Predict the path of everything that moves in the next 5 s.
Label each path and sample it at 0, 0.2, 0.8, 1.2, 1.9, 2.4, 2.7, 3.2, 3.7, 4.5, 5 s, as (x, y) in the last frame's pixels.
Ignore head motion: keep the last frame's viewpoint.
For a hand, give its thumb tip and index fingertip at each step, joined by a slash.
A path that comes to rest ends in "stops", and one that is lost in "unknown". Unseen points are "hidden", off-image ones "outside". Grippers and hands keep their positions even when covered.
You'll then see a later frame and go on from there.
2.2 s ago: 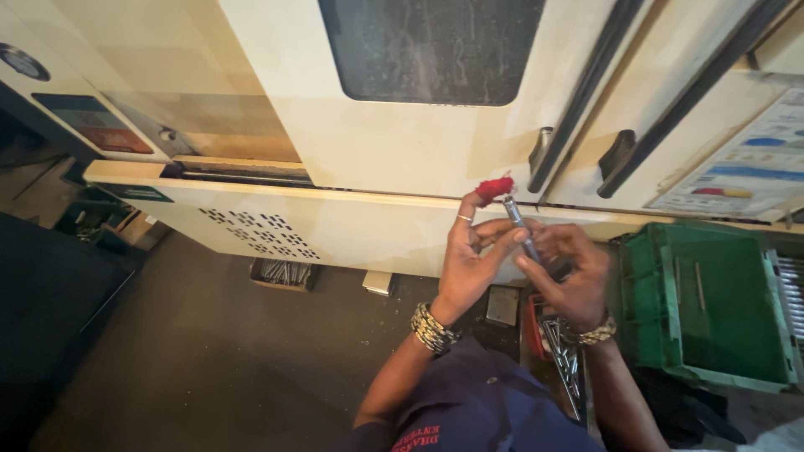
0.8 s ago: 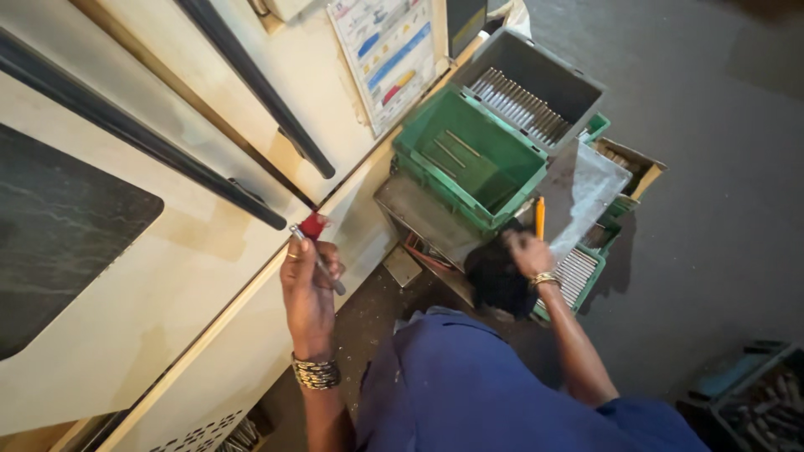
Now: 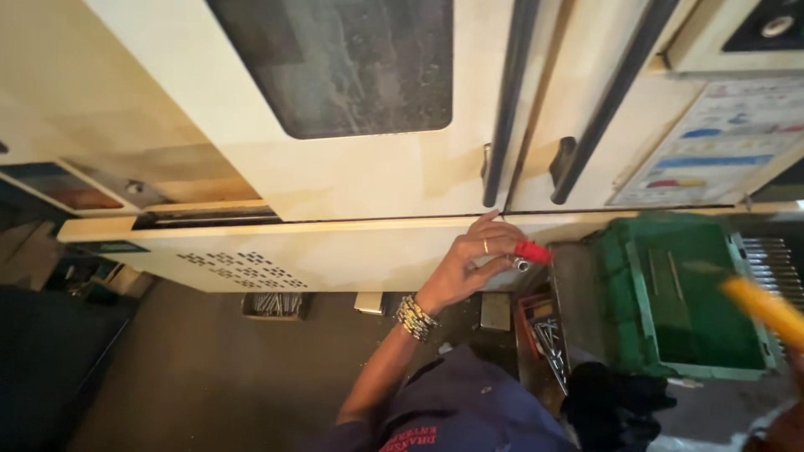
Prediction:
short steel tube: (519, 262) (506, 260) (486, 265) (489, 270) (479, 269) (475, 267) (433, 234) (422, 235) (456, 233) (513, 228) (526, 231)
yellow-handled deburring tool: (769, 311) (617, 323) (558, 316) (547, 309) (568, 313) (540, 319) (560, 322) (604, 306) (668, 314) outside (752, 422)
left hand: (513, 269)/(523, 250) (505, 267)/(513, 248) (483, 270)/(492, 255) (484, 273)/(494, 258) (473, 272)/(483, 258) (472, 270)/(481, 254) (448, 240)/(451, 221) (445, 230)/(442, 210) (517, 433)/(526, 424) (533, 233)/(529, 208) (544, 233)/(538, 207)
right hand: (759, 355)/(773, 353) (655, 352)/(676, 349) (607, 350)/(587, 338) (602, 336)/(582, 326) (618, 338)/(636, 340) (596, 341)/(597, 347) (613, 344)/(625, 339) (641, 319)/(663, 325) (676, 310)/(690, 314) (780, 362)/(777, 371) (746, 394)/(749, 413)

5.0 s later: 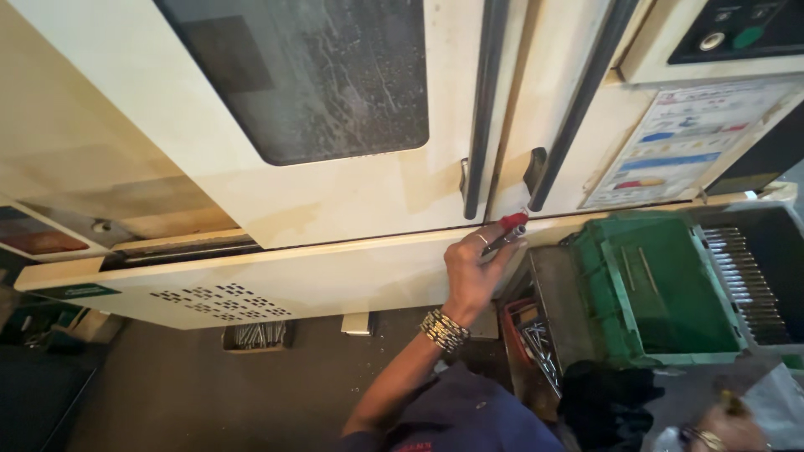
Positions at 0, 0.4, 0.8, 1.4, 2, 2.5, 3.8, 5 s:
short steel tube: (504, 241) (510, 244) (528, 245) (615, 334) (617, 308) (618, 287) (515, 292) (550, 320)
yellow-handled deburring tool: (730, 403) (685, 384) stops
black cloth: (607, 403) (607, 403) (613, 400) (579, 350) (626, 344) (612, 334) (552, 359) (652, 408)
left hand: (521, 242)/(513, 218) (531, 247)/(521, 221) (546, 258)/(535, 236) (605, 339)/(616, 321) (583, 345)/(574, 300) (583, 335)/(562, 286) (512, 260)/(537, 267) (487, 280)/(508, 249)
right hand: (722, 377)/(726, 394) (660, 378)/(673, 384) (600, 389)/(624, 379) (597, 378)/(580, 338) (621, 316)/(639, 287) (608, 317)/(604, 288) (515, 351)/(521, 323) (565, 337)/(549, 330)

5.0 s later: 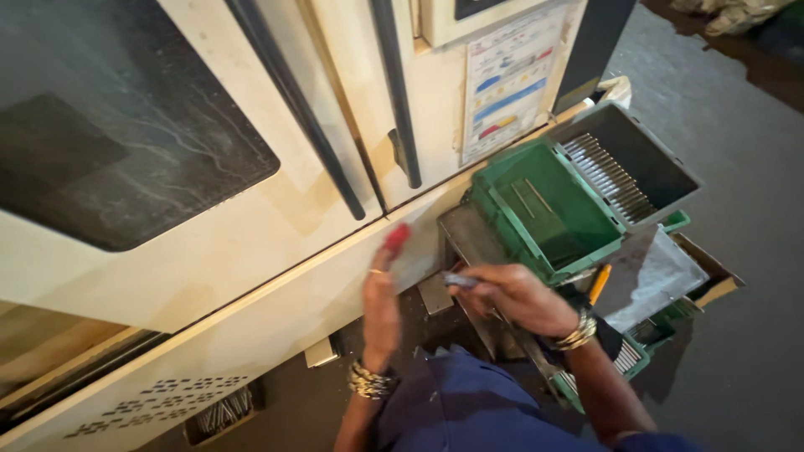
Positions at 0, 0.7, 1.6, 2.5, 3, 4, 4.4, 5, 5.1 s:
short steel tube: (462, 281) (457, 232) (471, 189) (635, 141) hidden hidden hidden hidden hidden
short steel tube: (523, 202) (523, 202) (523, 202) (523, 202) (523, 202) (519, 194) (495, 216) (449, 309) (444, 315)
black cloth: (590, 324) (590, 324) (590, 324) (590, 324) (590, 324) (590, 324) (590, 324) (586, 333) (570, 326)
left hand: (382, 275)/(396, 236) (309, 241)/(290, 222) (317, 96)/(323, 101) (309, 96)/(319, 108) (310, 98)/(316, 114) (340, 158)/(308, 148) (454, 257)/(461, 262) (442, 331)/(452, 355) (437, 339)/(448, 360)
right hand: (479, 291)/(465, 290) (461, 238)/(453, 221) (472, 199)/(463, 189) (619, 152)/(631, 146) (617, 192)/(630, 190) (522, 196)/(520, 193) (501, 227)/(495, 224) (527, 311)/(541, 307) (542, 330)/(559, 310)

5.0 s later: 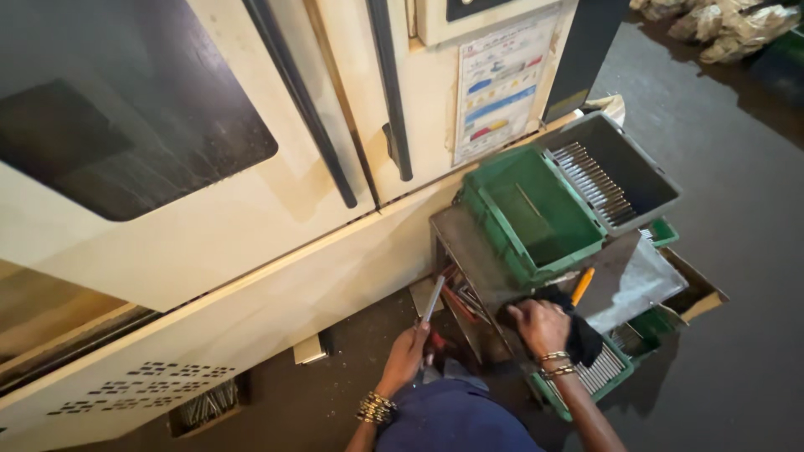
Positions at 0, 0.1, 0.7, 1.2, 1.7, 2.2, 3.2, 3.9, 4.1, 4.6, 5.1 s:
short steel tube: (432, 301) (427, 308) (421, 328) (413, 354) (412, 286) (421, 258) (391, 284) (375, 295) (430, 291) (404, 298) (298, 312)
black cloth: (563, 326) (549, 320) (436, 335) (437, 286) (403, 297) (425, 305) (431, 298) (447, 274) (448, 315) (431, 332) (546, 301)
left hand: (425, 322)/(434, 347) (420, 329)/(430, 351) (430, 380)/(434, 378) (407, 361)/(417, 389) (409, 325)/(414, 337) (414, 331)/(399, 336) (371, 283)/(378, 271) (393, 287)/(390, 260) (441, 298)/(431, 282) (397, 291)/(395, 264) (274, 302)/(282, 282)
right hand: (510, 309)/(523, 305) (524, 329)/(541, 309) (425, 386)/(423, 352) (418, 317)/(427, 309) (436, 270)/(410, 282) (430, 277)/(420, 285) (433, 277)/(429, 282) (477, 264)/(452, 254) (455, 286)/(422, 279) (423, 319)/(426, 317) (519, 310)/(540, 296)

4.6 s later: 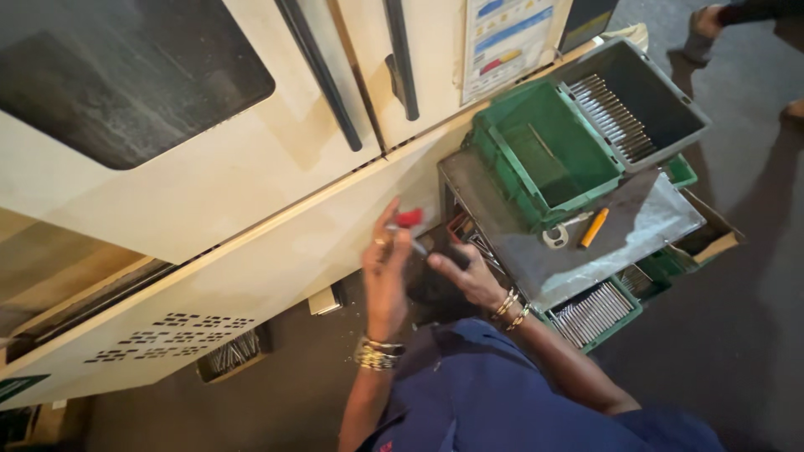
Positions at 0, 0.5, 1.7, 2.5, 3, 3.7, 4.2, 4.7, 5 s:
short steel tube: (412, 242) (305, 257) (421, 202) (536, 156) (535, 175) (560, 145) (556, 111) (549, 110) (544, 115)
black cloth: (440, 279) (555, 247) stops
left hand: (405, 233)/(402, 206) (280, 246)/(287, 228) (441, 194)/(428, 178) (303, 37)/(258, 23) (301, 16)/(284, 10) (304, 17)/(304, 28) (309, 23)/(310, 35) stops
right hand: (431, 265)/(434, 264) (527, 257)/(549, 242) (439, 222)/(436, 209) (523, 154)/(524, 149) (529, 169)/(527, 169) (544, 141)/(543, 141) (547, 106)/(546, 105) (576, 92)/(557, 100) (571, 92)/(554, 99)

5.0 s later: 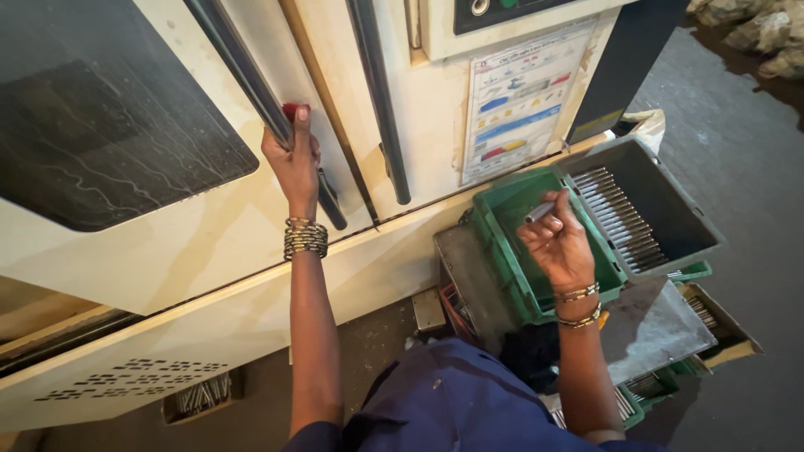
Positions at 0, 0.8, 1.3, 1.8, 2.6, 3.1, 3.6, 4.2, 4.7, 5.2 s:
short steel tube: (541, 211) (515, 238) (519, 242) (518, 241) (518, 241) (520, 238) (527, 241) (525, 239) (538, 244) (622, 245)
cream sliding machine door with window: (116, 136) (116, 136) (116, 136) (116, 136) (116, 136) (116, 136) (46, 91) (17, 92) (89, 162) (102, 194)
left hand: (303, 109)/(306, 117) (303, 108)/(305, 116) (302, 109)/(305, 116) (302, 110)/(305, 119) (307, 117)/(310, 124) (309, 120)/(311, 128) (295, 118)/(280, 124) (251, 127)/(236, 135) (200, 162)/(193, 167) (134, 183)/(139, 196)
right hand: (572, 192)/(553, 198) (509, 232)/(512, 232) (508, 232)/(510, 234) (508, 231)/(510, 234) (509, 231)/(510, 233) (510, 228)/(511, 231) (517, 230)/(516, 232) (516, 226)/(515, 228) (530, 235)/(532, 229) (641, 241)/(623, 237)

